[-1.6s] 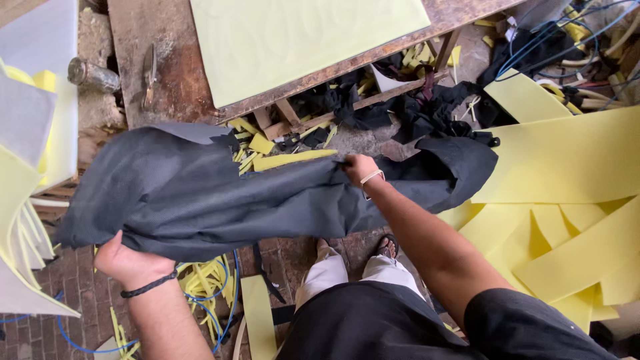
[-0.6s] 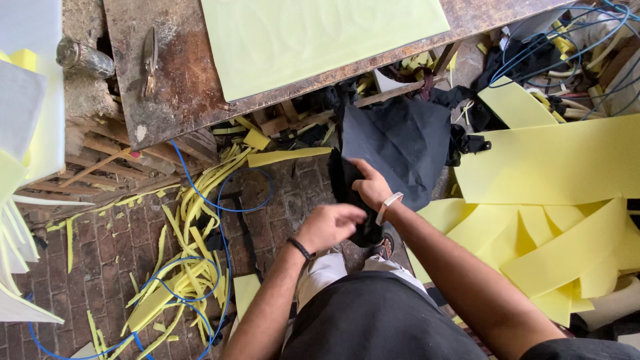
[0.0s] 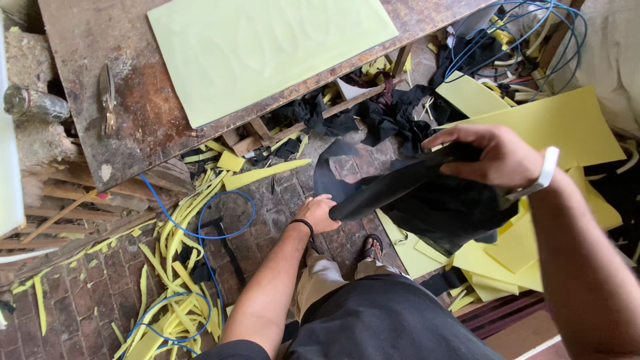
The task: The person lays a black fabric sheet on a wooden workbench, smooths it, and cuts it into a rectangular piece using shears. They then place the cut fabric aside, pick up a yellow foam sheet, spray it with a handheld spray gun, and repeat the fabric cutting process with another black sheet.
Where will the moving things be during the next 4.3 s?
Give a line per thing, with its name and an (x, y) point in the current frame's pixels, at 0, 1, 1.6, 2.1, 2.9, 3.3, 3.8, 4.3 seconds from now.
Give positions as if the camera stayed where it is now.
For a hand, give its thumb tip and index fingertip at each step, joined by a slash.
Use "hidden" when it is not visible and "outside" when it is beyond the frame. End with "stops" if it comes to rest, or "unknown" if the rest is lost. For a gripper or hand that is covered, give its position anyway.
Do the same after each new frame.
black fabric sheet: (430, 195) (358, 110) (326, 82) (266, 4) outside outside outside outside
left hand: (336, 221)/(336, 206) (172, 172)/(160, 172) (100, 142)/(89, 146) (22, 11)/outside outside outside (111, 15)/(87, 5) (135, 77)/(129, 78)
right hand: (446, 174)/(429, 145) (508, 19)/(508, 11) outside outside outside outside outside (133, 4)/outside

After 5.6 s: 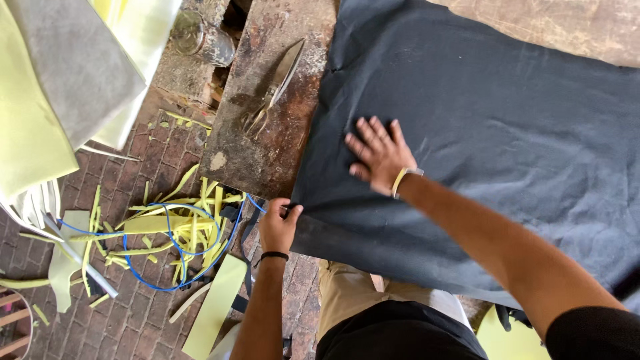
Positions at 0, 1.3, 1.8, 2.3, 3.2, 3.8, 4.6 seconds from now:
black fabric sheet: (480, 160) (511, 177) (525, 182) (554, 171) (483, 205) stops
left hand: (300, 208)/(287, 204) (634, 319)/outside outside outside (623, 86)/outside (624, 89)/outside (465, 245)/(465, 210)
right hand: (349, 172)/(346, 138) outside outside outside outside outside (545, 248)/(587, 231)

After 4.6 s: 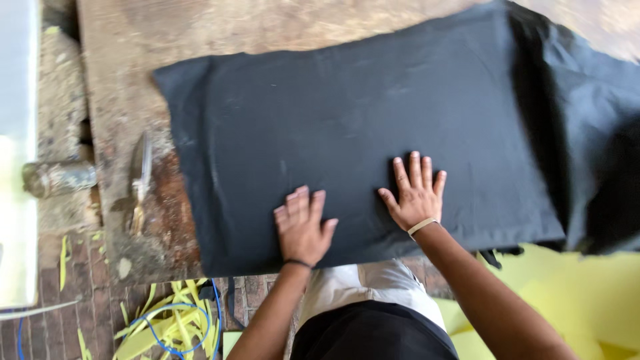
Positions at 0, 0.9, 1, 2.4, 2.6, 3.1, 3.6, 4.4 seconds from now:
large metal shears: (140, 185) (140, 185) (140, 185) (140, 185) (140, 185) (140, 185) (140, 185) (172, 277)
left hand: (332, 221)/(315, 194) (229, 107)/(208, 84) (230, 108)/(208, 85) (415, 251)/(397, 221) (349, 258)/(323, 236) (258, 248)/(226, 235) (241, 231)/(214, 206) (181, 274)/(176, 268)
right hand: (386, 188)/(405, 158) (258, 104)/(259, 72) (313, 85)/(322, 52) (463, 233)/(490, 201) (426, 251)/(436, 214) (277, 237)/(271, 201) (186, 176)/(188, 146) (261, 322)/(252, 292)

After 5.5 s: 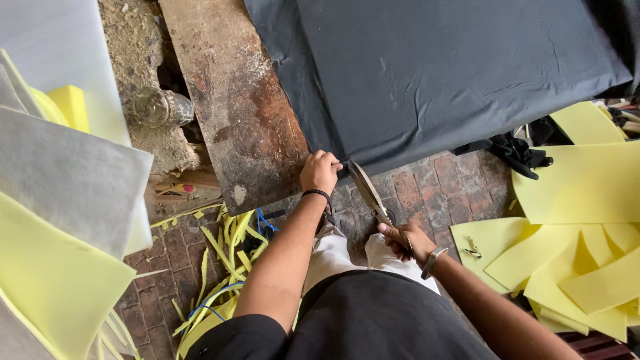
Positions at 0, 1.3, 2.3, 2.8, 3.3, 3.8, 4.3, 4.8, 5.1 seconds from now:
black fabric sheet: (445, 65) (431, 59) (459, 55) stops
large metal shears: (380, 210) (323, 87) (400, 129) (386, 188) (457, 215) outside outside outside outside
small black fabric strip: hidden hidden (293, 56) (309, 104) (377, 106) outside hidden hidden hidden
left hand: (341, 164)/(336, 163) (342, 174)/(338, 169) (329, 137)/(321, 130) (333, 164)/(328, 163) (430, 159)/(424, 154) outside (619, 130)/(621, 123) (606, 117)/(625, 98) (607, 114)/(627, 92)
right hand: (381, 223)/(390, 244) (322, 105)/(330, 125) (401, 160)/(417, 169) (410, 213)/(421, 183) (444, 234)/(457, 237) (582, 262)/(578, 278) outside outside outside

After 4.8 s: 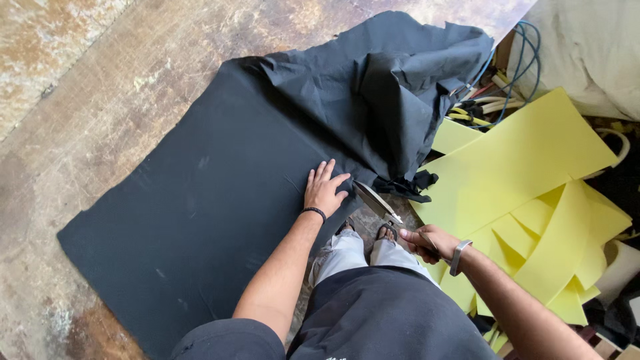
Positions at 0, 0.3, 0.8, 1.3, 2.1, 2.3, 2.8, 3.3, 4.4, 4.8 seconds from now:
black fabric sheet: (215, 195) (215, 195) (215, 195) (215, 195) (215, 195) (215, 195) (215, 195) (215, 195) (227, 212) (234, 209)
large metal shears: (392, 214) (391, 217) (397, 202) (387, 178) (270, 89) (257, 80) (254, 74) (253, 70) (375, 123) (368, 133)
left hand: (345, 194)/(348, 173) (347, 190)/(348, 167) (344, 187)/(346, 165) (336, 131)/(338, 118) (326, 73)/(328, 71) (303, 67)/(306, 59) (276, 114)/(266, 104) (316, 161)/(296, 145) (363, 169)/(367, 177) (353, 166)/(355, 181)
right hand: (401, 232)/(416, 251) (402, 227)/(414, 248) (394, 220)/(411, 232) (387, 196)/(407, 201) (270, 112)/(291, 115) (258, 101)/(278, 104) (256, 94)/(278, 99) (257, 87)/(278, 90) (399, 114)/(399, 104) (388, 125)/(396, 118)

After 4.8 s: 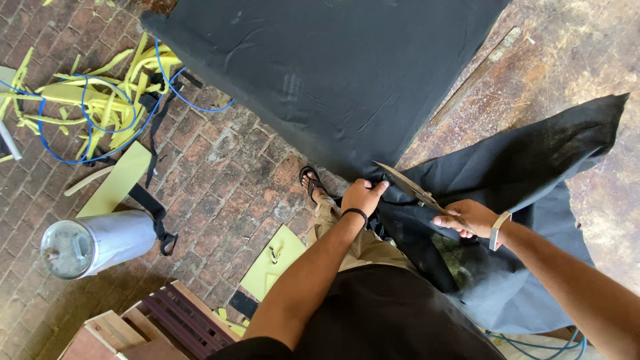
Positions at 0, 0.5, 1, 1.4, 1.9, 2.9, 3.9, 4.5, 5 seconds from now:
black fabric sheet: (335, 65) (338, 62) (361, 49) (374, 43) (374, 43) (344, 53) (306, 56) (329, 47) (326, 50)
large metal shears: (425, 198) (379, 166) (293, 113) (294, 111) (215, 60) (378, 92) (441, 139) (407, 176) (379, 189)
large black fabric remnant: (515, 205) (499, 195) (486, 151) (457, 123) stops
left hand: (386, 184)/(371, 188) (381, 195)/(372, 201) (384, 218)/(376, 221) (269, 117)/(258, 110) (264, 110)/(247, 90) (297, 78)/(279, 70) outside (337, 176)/(323, 174) (338, 178)/(336, 185)
right hand: (435, 220)/(446, 228) (388, 188)/(402, 194) (299, 129)/(319, 140) (299, 131)/(317, 140) (220, 78)/(239, 89) (369, 114)/(374, 132) (434, 160)/(437, 177) (417, 203)/(424, 209) (394, 212)/(402, 220)

